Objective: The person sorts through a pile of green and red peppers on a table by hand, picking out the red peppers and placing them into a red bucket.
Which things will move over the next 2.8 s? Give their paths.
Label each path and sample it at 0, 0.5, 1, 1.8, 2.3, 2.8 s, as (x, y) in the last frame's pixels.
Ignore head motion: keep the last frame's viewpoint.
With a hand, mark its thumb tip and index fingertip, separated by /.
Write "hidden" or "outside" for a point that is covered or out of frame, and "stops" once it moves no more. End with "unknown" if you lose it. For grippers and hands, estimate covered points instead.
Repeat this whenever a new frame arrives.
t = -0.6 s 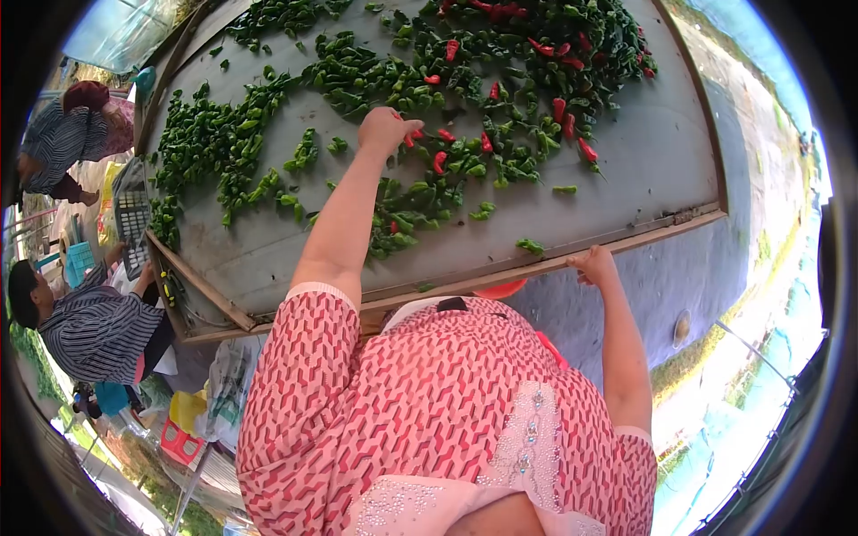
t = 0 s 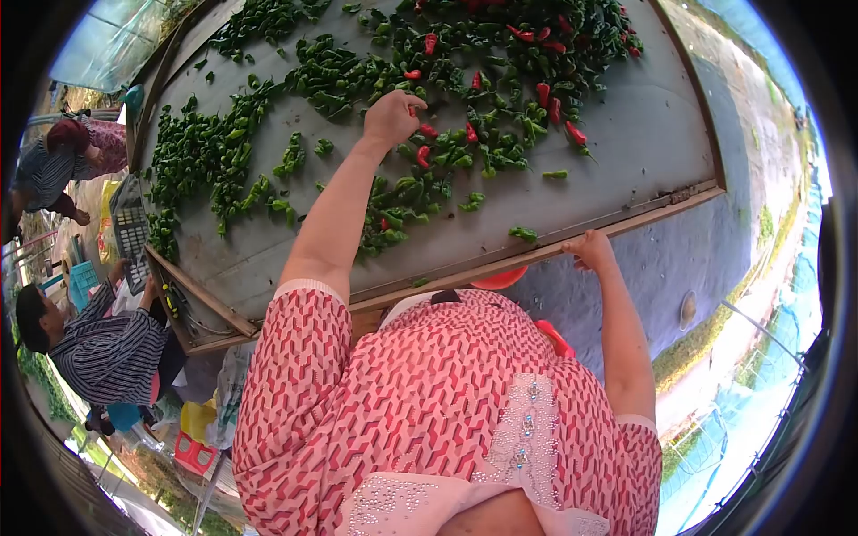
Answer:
small red pepper: (412, 111) (406, 125) (392, 123) (369, 337) hidden hidden
left hand: (413, 118)/(421, 109) (404, 130)/(405, 123) (394, 132)/(393, 129) (370, 351)/(378, 338) (375, 246)/(371, 240) (386, 228)/(384, 224)

